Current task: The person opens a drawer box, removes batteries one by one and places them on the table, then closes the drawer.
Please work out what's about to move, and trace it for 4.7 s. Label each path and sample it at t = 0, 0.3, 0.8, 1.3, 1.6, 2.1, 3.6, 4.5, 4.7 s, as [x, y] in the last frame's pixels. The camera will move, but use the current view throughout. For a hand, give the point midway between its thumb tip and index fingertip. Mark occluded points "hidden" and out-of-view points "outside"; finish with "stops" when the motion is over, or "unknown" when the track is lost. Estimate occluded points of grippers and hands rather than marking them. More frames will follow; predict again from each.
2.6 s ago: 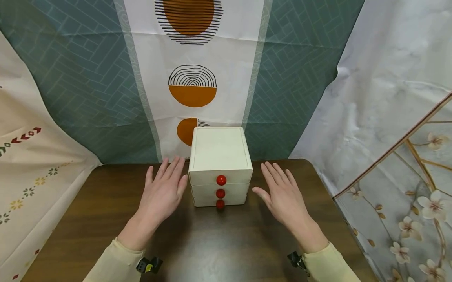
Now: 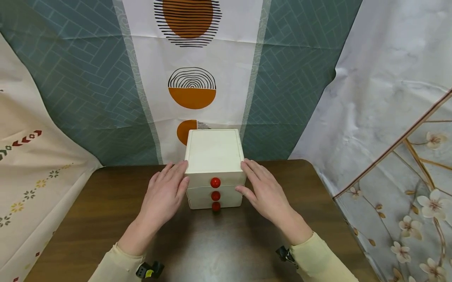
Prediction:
left hand: [185, 172] [188, 173] [194, 179] [193, 175] [192, 164] [195, 150] [190, 148] stops
right hand: [237, 177] [237, 177] [238, 178] [237, 178] [237, 178] [238, 178] [237, 178] [228, 189] [224, 193]

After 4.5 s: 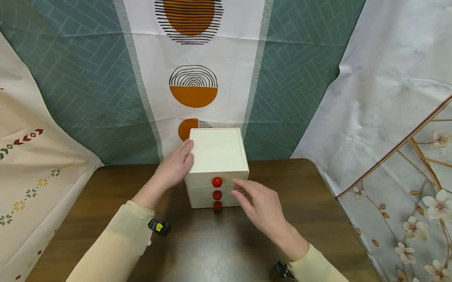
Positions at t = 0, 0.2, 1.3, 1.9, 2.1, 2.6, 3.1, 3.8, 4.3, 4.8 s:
cream drawer with red knob: [217, 179] [217, 179] [217, 180] [217, 180] [217, 180] [217, 179] [217, 182] [216, 185] [217, 187] [218, 190]
right hand: [230, 189] [226, 193] [213, 189] [212, 186] [211, 185] [211, 185] [210, 190] [210, 196] [211, 202] [212, 208]

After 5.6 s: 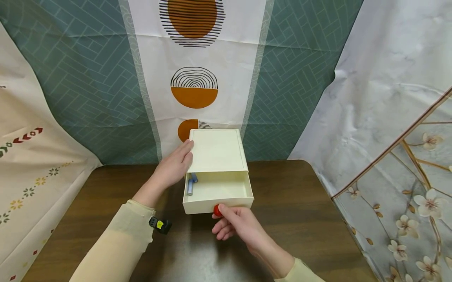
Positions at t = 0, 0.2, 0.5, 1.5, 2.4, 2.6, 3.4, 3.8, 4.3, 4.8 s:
right hand: [212, 214] [212, 216] [212, 220] [212, 232] [213, 237] [216, 249] [220, 237] [223, 228] [222, 218] [220, 206]

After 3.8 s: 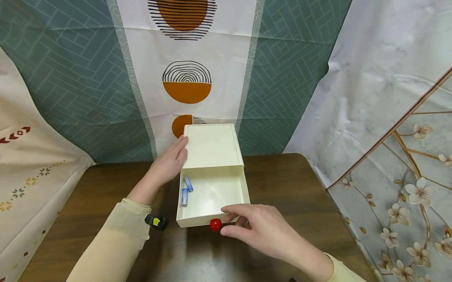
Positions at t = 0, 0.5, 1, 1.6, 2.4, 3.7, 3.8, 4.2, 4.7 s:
right hand: [219, 223] [218, 213] [216, 202] [211, 198] [202, 196] [186, 187] stops

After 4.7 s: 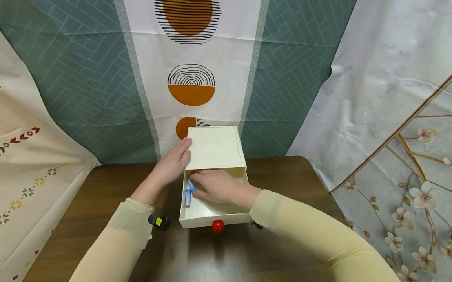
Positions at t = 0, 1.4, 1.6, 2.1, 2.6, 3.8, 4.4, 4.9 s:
light blue battery: [191, 186] [204, 192] [208, 190] [224, 185] [243, 179] [267, 176] [270, 180] [270, 184]
right hand: [188, 187] [200, 195] [206, 193] [222, 187] [241, 182] [265, 178] [268, 182] [268, 185]

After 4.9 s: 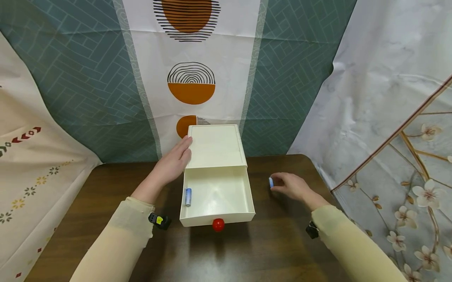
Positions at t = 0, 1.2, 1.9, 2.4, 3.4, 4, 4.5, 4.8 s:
right hand: [269, 184] [266, 188] [266, 187] [267, 180] [250, 167] [227, 178] [211, 190] [204, 192]

